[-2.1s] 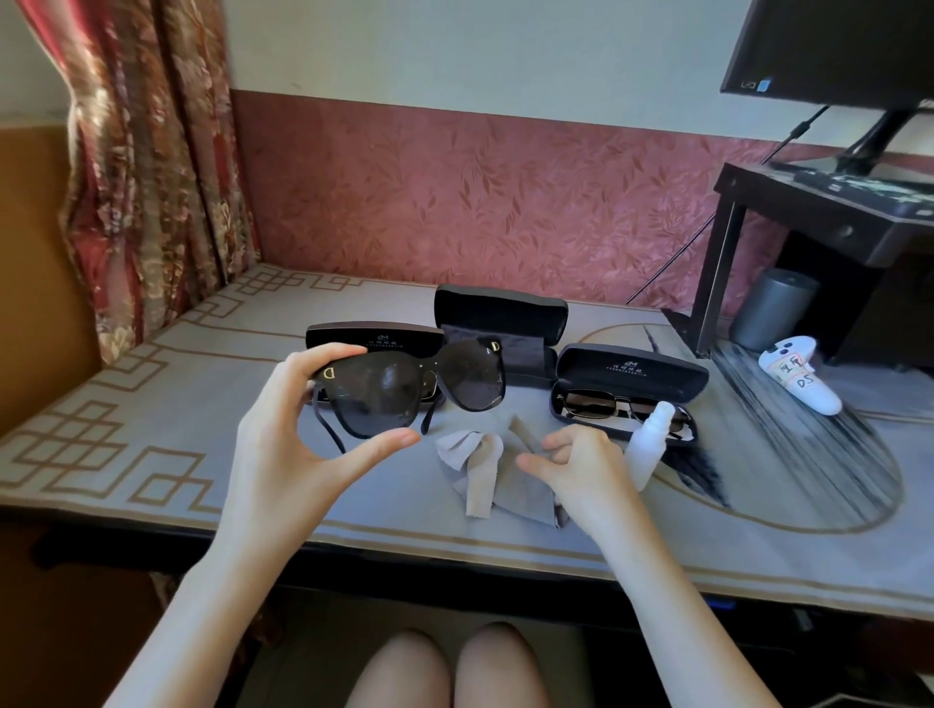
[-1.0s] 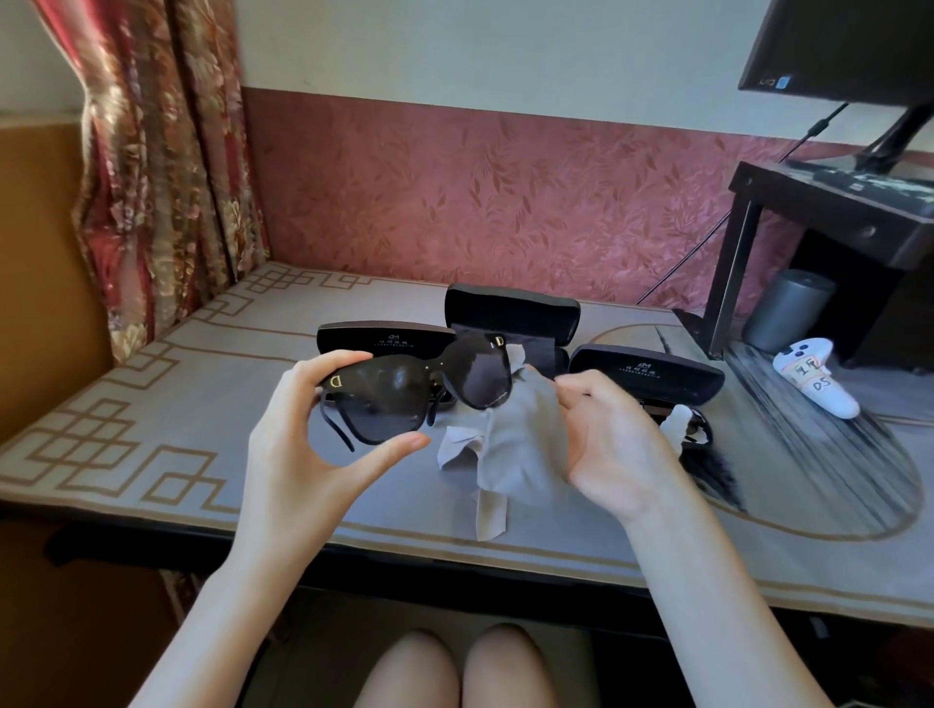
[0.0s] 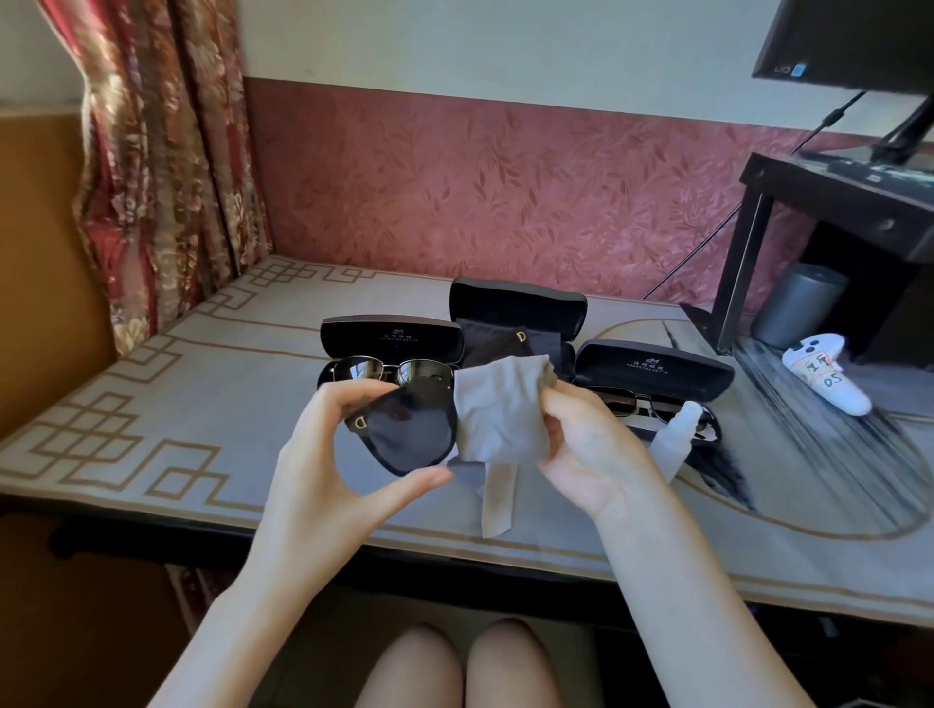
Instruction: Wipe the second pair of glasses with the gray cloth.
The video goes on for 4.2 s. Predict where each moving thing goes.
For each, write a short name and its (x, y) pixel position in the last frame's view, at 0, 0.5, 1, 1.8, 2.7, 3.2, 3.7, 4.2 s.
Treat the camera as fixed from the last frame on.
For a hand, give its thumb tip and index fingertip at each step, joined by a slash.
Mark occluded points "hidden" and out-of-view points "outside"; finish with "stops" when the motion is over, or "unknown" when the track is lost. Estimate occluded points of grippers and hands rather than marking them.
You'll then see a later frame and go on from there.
black sunglasses with gold logos: (445, 397) (440, 416) (456, 418) (454, 410) (465, 426) (469, 432) (464, 435) (462, 439)
gray cloth: (502, 412) (502, 422) (510, 415) (513, 426) (482, 397) (494, 396) (472, 376) (470, 391)
left hand: (447, 476)/(401, 390) (468, 379)/(499, 367) (445, 395)/(468, 357) (444, 380)/(453, 355) (464, 398)/(439, 374) (456, 386)/(469, 376) (445, 379)/(456, 389) (446, 410)/(449, 371)
right hand: (507, 383)/(490, 379) (503, 401)/(477, 385) (504, 385)/(471, 345) (505, 390)/(474, 372) (489, 385)/(470, 377) (480, 350)/(475, 360) (461, 365)/(471, 379) (476, 395)/(473, 382)

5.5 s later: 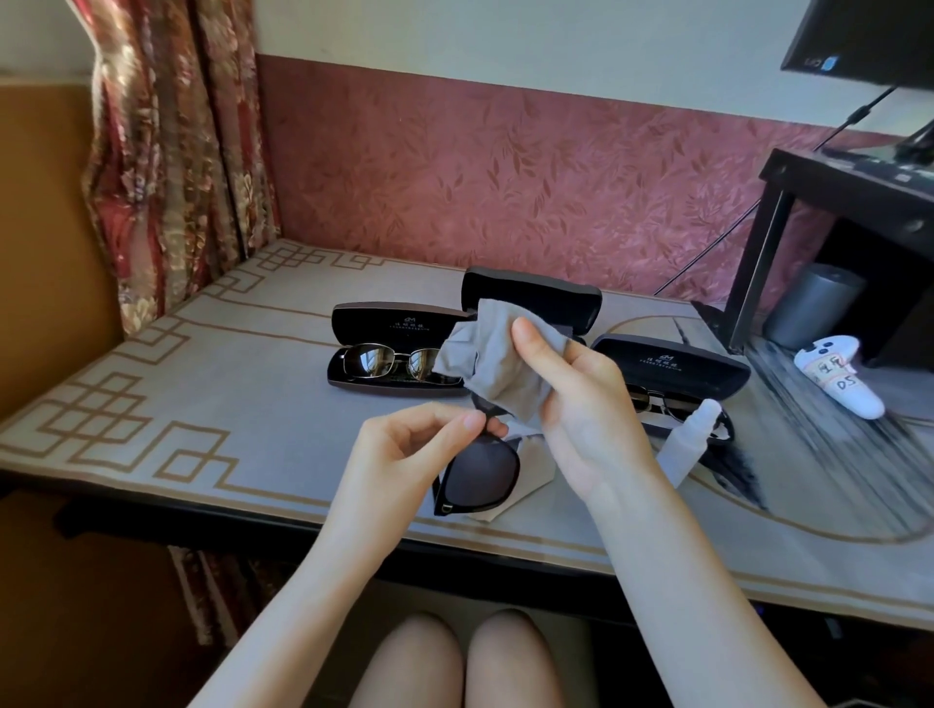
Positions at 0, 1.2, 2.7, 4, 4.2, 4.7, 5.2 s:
black sunglasses with gold logos: (480, 425) (463, 408) (469, 443) (459, 388) (461, 392) (477, 408) (450, 383)
gray cloth: (501, 361) (494, 356) (477, 386) (502, 431) (518, 420) (512, 397) (513, 444)
left hand: (476, 419)/(499, 430) (449, 396)/(476, 404) (471, 414)/(499, 410) (443, 390)/(467, 385) (446, 394)/(472, 394) (459, 410)/(473, 398) (435, 383)/(461, 383)
right hand: (512, 329)/(489, 336) (522, 319)/(484, 330) (460, 343)/(477, 347) (511, 405)/(486, 379) (534, 395)/(503, 373) (504, 354)/(499, 352) (528, 412)/(487, 420)

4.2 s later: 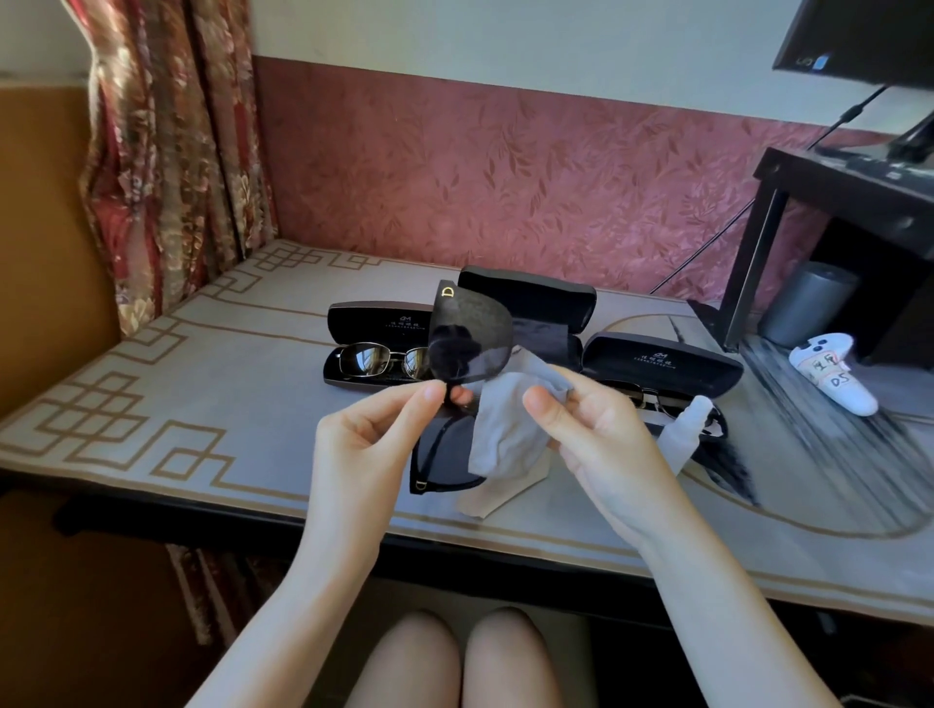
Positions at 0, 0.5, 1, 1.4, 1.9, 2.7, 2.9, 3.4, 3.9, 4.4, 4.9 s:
black sunglasses with gold logos: (452, 388) (468, 404) (442, 380) (454, 394) (438, 380) (444, 369) (453, 366) (466, 369) (459, 368) (456, 375) (456, 350)
gray cloth: (509, 416) (503, 394) (504, 440) (492, 465) (488, 463) (472, 450) (469, 446) (478, 447) (482, 434) (477, 446) (476, 426)
left hand: (438, 391)/(463, 390) (450, 406)/(465, 394) (428, 380)/(452, 380) (439, 397)/(452, 379) (418, 386)/(434, 370) (435, 387)/(446, 370) (444, 391)/(462, 375) (423, 393)/(445, 364) (451, 408)/(467, 381) (432, 400)/(460, 374) (441, 411)/(467, 381)
right hand: (525, 391)/(495, 371) (495, 352)/(490, 349) (519, 409)/(479, 416) (472, 412)/(450, 430) (495, 431)/(457, 427) (438, 441)/(449, 408) (455, 404)/(446, 403) (459, 421)/(461, 405) (479, 374)/(461, 409) (451, 426)/(473, 424) (459, 365)/(449, 402)

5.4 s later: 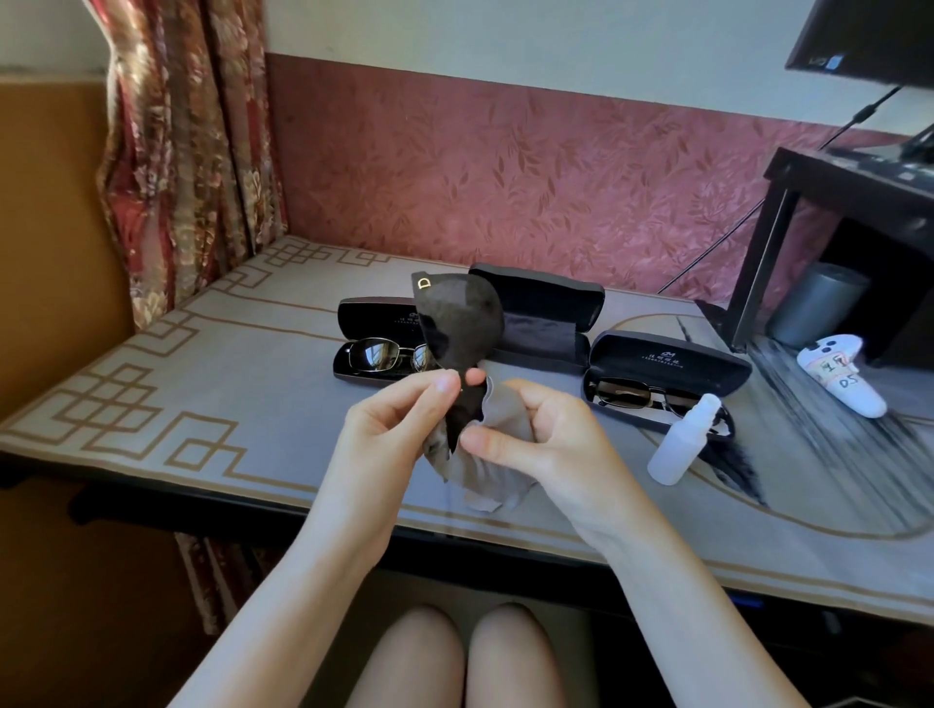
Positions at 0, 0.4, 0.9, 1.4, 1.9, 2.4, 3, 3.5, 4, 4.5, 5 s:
black sunglasses with gold logos: (464, 372) (459, 372) (472, 366) (454, 365) (455, 368) (445, 361) (464, 364) (462, 362) (465, 371) (460, 363) (473, 369)
gray cloth: (493, 451) (505, 436) (485, 448) (513, 450) (505, 448) (509, 446) (482, 447) (483, 442) (516, 453) (512, 459) (500, 461)
left hand: (451, 382)/(482, 377) (449, 380)/(482, 372) (461, 380)/(494, 380) (444, 360)/(482, 359) (438, 374)/(478, 368) (425, 364)/(464, 358) (450, 375)/(491, 379) (460, 385)/(489, 382) (449, 376)/(483, 368) (442, 366)/(483, 359) (465, 376)/(499, 367)
right hand: (460, 439)/(463, 416) (469, 464)/(463, 395) (462, 402)/(486, 439) (514, 382)/(487, 416) (467, 470)/(464, 421) (473, 453)/(464, 423) (458, 394)/(454, 402) (469, 369)/(460, 409) (523, 397)/(492, 436) (471, 469)/(466, 437) (490, 418)/(483, 424)

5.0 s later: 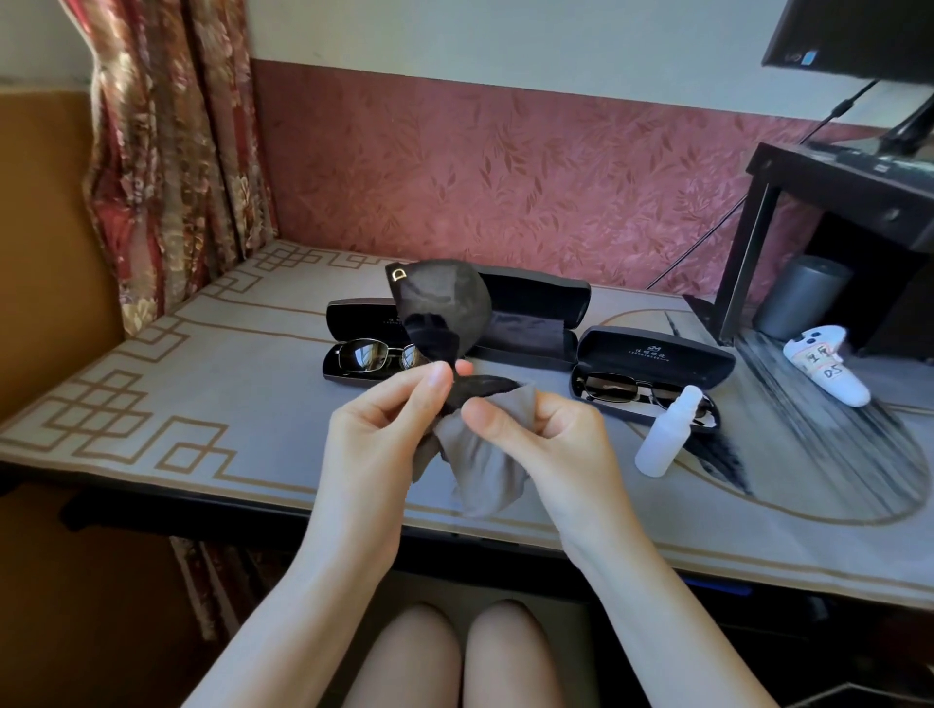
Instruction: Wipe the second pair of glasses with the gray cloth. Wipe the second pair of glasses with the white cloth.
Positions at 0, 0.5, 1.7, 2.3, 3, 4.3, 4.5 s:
black sunglasses with gold logos: (454, 365) (445, 369) (461, 374) (447, 361) (452, 351) (424, 357) (421, 354)
gray cloth: (482, 454) (498, 446) (499, 435) (509, 455) (557, 423) (536, 461) (536, 461)
white cloth: (473, 493) (473, 493) (473, 493) (473, 493) (473, 493) (508, 450) (509, 377)
left hand: (445, 372)/(480, 363) (432, 376)/(463, 368) (450, 373)/(488, 368) (432, 362)/(476, 356) (435, 348)/(468, 347) (406, 339)/(429, 353) (403, 334)/(426, 343)
right hand: (470, 412)/(465, 418) (444, 467)/(450, 423) (498, 359)/(474, 421) (465, 468)/(469, 441) (554, 426)/(575, 446) (505, 389)/(509, 408) (527, 335)/(523, 347)

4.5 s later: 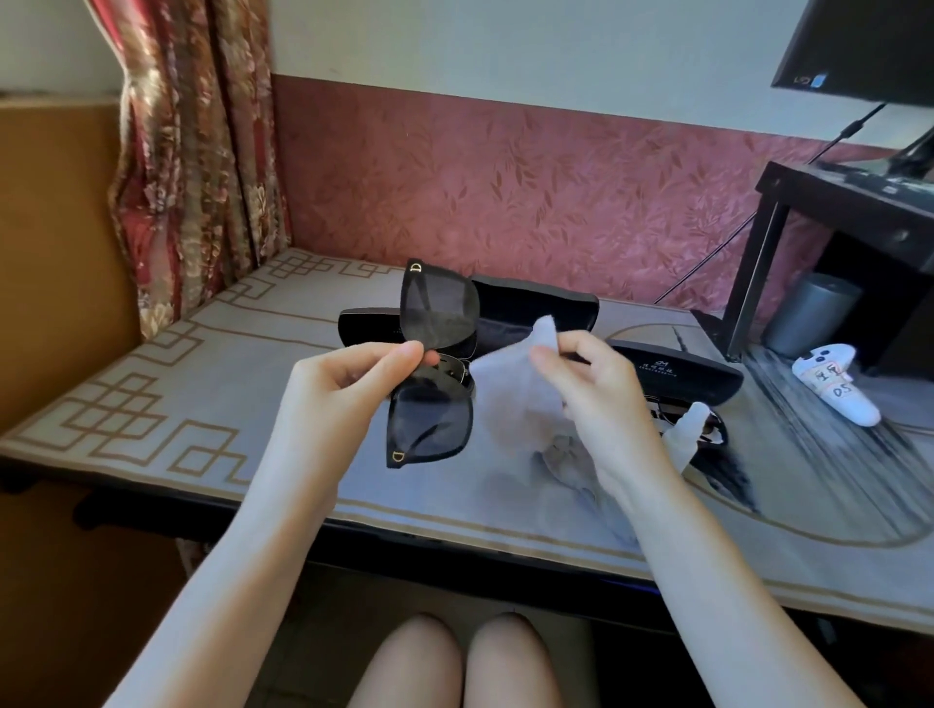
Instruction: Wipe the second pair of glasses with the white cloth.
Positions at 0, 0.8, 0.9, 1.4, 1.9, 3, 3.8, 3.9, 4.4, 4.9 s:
black sunglasses with gold logos: (432, 365) (432, 369) (436, 370) (458, 373) (458, 381) (471, 390) (474, 388) (485, 391) (478, 389) (476, 392)
white cloth: (518, 390) (459, 415) (468, 415) (486, 431) (491, 430) (495, 445) (509, 436) (510, 434) (493, 418) (512, 427)
left hand: (415, 345)/(438, 355) (424, 368)/(451, 364) (427, 372)/(450, 367) (450, 394)/(471, 385) (441, 389)/(477, 382) (456, 408)/(483, 396) (460, 401)/(481, 389) (469, 409)/(480, 396) (474, 387)/(497, 421) (467, 401)/(500, 435)
right hand: (536, 348)/(532, 360) (475, 401)/(442, 418) (481, 391)/(454, 384) (435, 432)/(449, 427) (468, 392)/(451, 431) (443, 461)/(460, 439) (457, 468)/(459, 431) (457, 469)/(474, 442) (481, 399)/(489, 455) (469, 442)/(472, 448)

